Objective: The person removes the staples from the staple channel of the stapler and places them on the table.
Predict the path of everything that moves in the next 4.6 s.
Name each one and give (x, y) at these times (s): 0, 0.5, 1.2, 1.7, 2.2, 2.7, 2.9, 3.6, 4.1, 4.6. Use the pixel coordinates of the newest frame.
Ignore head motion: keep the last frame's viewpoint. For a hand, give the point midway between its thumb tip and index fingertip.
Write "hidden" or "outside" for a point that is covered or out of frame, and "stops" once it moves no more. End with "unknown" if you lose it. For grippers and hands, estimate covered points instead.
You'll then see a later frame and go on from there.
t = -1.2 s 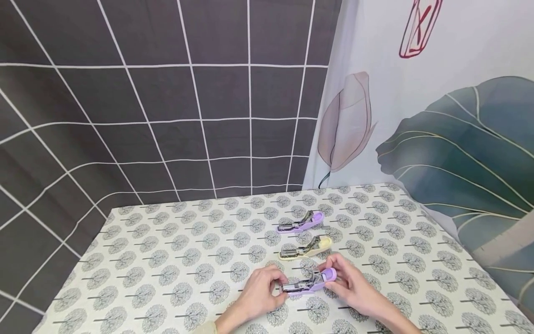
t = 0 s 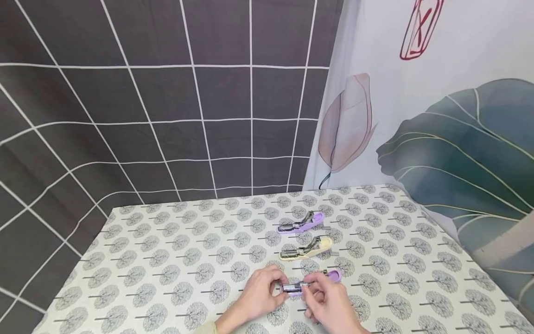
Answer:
silver strip of staples: (290, 288) (290, 288) (289, 288) (288, 288) (288, 288) (289, 287) (292, 285) (305, 279) (321, 271) (341, 265)
right hand: (304, 289) (298, 293) (294, 293) (294, 294) (293, 292) (294, 290) (298, 288) (311, 282) (328, 274) (350, 267)

